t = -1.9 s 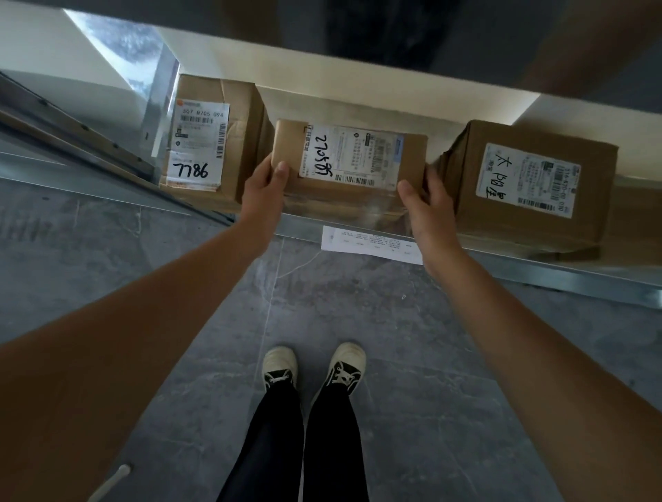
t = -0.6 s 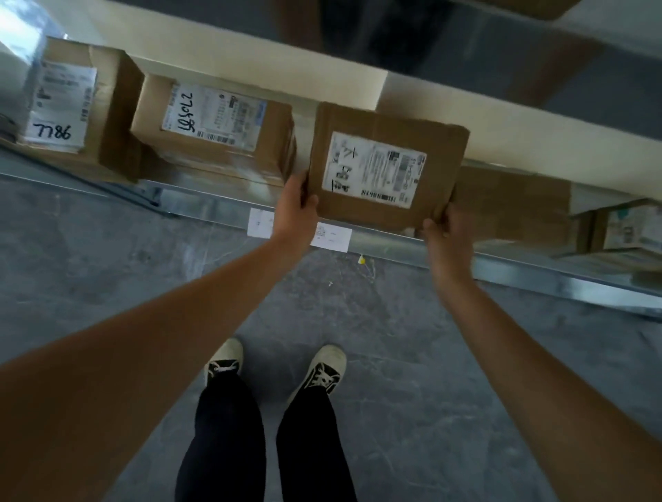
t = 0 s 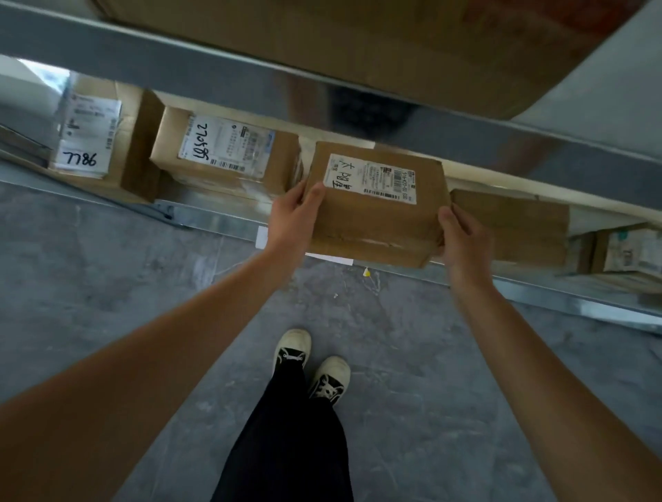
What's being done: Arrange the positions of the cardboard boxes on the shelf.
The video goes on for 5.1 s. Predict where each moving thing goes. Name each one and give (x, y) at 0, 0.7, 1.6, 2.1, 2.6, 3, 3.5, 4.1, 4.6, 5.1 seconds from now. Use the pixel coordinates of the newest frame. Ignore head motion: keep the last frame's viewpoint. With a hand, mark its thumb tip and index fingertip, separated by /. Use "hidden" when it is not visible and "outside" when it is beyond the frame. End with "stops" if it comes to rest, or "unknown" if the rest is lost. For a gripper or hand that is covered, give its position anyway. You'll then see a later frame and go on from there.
long cardboard box with 超期 note: (512, 228) (512, 228) (515, 252) (524, 267) (550, 273) (525, 325) outside hidden hidden hidden
left hand: (321, 182)/(323, 177) (365, 221)/(369, 187) (484, 267)/(463, 253) (492, 268)/(484, 243) (598, 265)/(504, 234) (584, 341)/(533, 296) unknown
right hand: (443, 210)/(434, 204) (472, 237)/(479, 230) (626, 263)/(605, 262) (646, 276)/(642, 278) (641, 343)/(604, 323) (658, 425)/(599, 385) unknown

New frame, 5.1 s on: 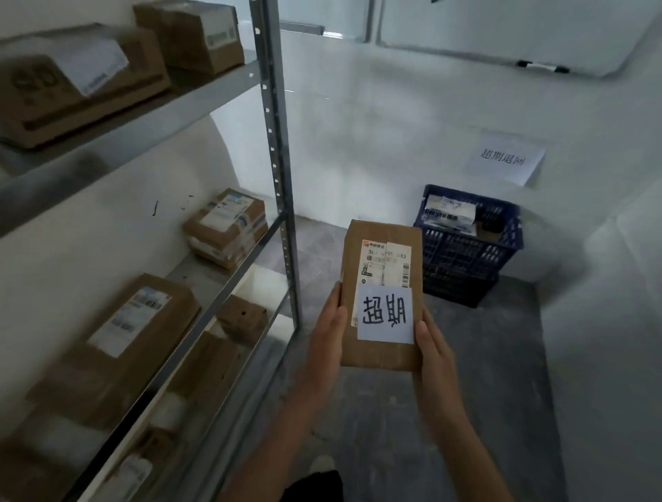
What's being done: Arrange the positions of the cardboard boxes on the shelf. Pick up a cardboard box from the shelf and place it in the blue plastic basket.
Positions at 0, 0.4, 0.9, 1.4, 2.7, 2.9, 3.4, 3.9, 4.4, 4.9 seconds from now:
long cardboard box with 超期 note: (382, 296) (433, 253) (519, 217) (556, 200) (512, 207) (499, 217) (492, 226) (496, 221) (507, 200) hidden
left hand: (350, 301)/(349, 282) (405, 252)/(411, 241) (503, 211)/(496, 209) (533, 194)/(536, 188) (498, 205)/(494, 205) (486, 215)/(482, 214) (481, 225)/(478, 225) (486, 217)/(480, 216) (485, 190)/(474, 184) (462, 154)/(444, 146)
right hand: (416, 321)/(408, 301) (459, 278)/(457, 265) (543, 233)/(543, 226) (577, 211)/(571, 210) (523, 214)/(518, 213) (510, 225)/(504, 222) (500, 231)/(499, 230) (500, 224)/(502, 221) (501, 189)/(501, 185) (477, 142)/(461, 132)

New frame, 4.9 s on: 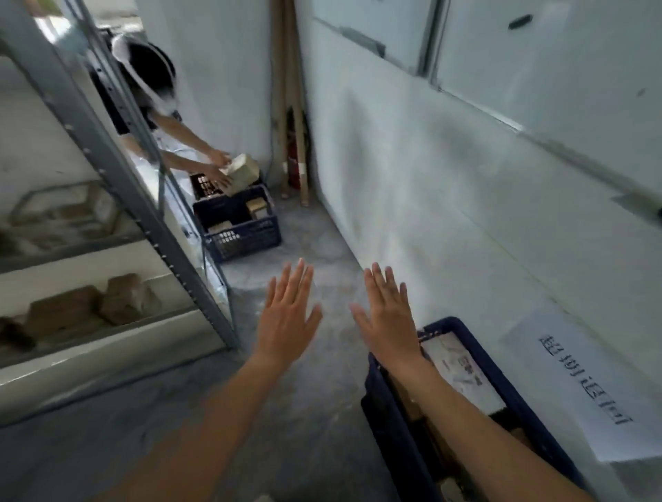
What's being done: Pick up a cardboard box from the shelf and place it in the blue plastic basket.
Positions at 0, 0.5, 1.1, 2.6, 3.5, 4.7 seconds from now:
left hand: (316, 304)/(307, 270) outside outside outside outside outside
right hand: (355, 301)/(369, 268) (42, 266)/(54, 224) outside outside outside/(1, 332) outside

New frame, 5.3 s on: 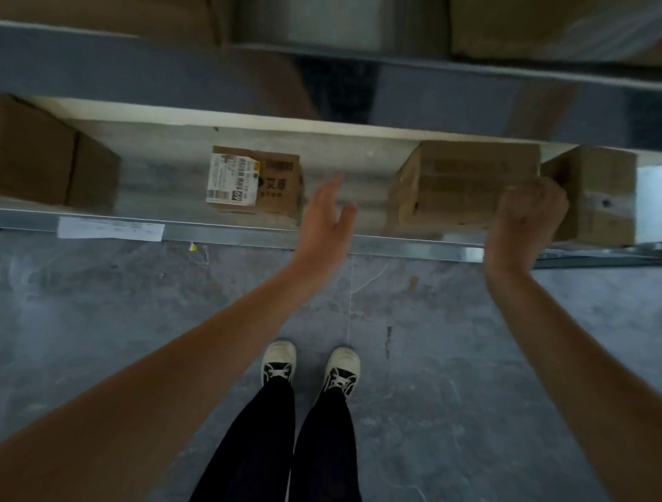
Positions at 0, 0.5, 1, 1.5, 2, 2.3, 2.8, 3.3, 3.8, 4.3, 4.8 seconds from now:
cardboard box with two labels marked 7786: (468, 184) (420, 187) (429, 213) (422, 213) (405, 193) (401, 194) (395, 187) stops
small cardboard box with 超期 note: (595, 197) (595, 197) (595, 197) (595, 197) (595, 197) (595, 197) (595, 197) (581, 201) (629, 224) (609, 240) (620, 255)
left hand: (349, 200)/(341, 173) (365, 180)/(369, 184) (357, 191)/(371, 190) (357, 186)/(373, 188) (346, 218)/(349, 185) (346, 207)/(347, 181) (352, 199)/(338, 171) (592, 217)/(579, 224) (638, 191)/(628, 191) outside/(589, 231) (630, 242)/(607, 223)
right hand: (514, 188)/(526, 185) (484, 202)/(478, 206) (537, 191)/(497, 199) (502, 197)/(486, 200) (454, 230)/(456, 203) (453, 219)/(453, 206) (511, 205)/(518, 189) (648, 215)/(610, 223) outside outside outside

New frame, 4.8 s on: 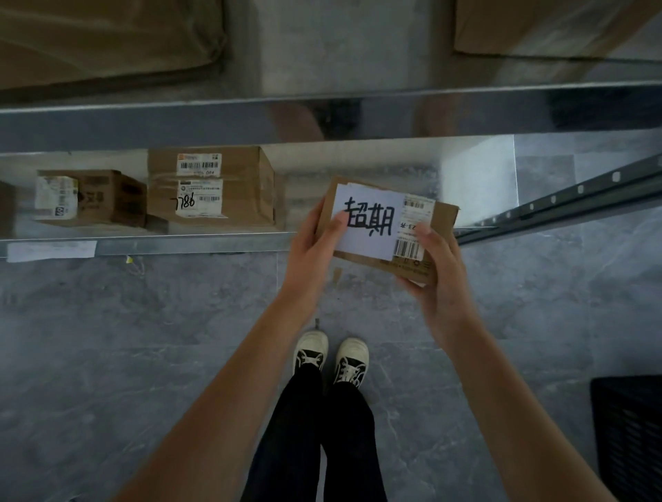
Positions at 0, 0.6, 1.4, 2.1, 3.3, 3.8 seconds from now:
small cardboard box with 超期 note: (387, 230) (395, 224) (521, 313) outside outside outside
left hand: (342, 217)/(343, 202) (319, 209)/(338, 200) (448, 276)/(481, 261) unknown
right hand: (410, 230)/(413, 217) (422, 231)/(407, 227) (622, 359)/(560, 324) unknown

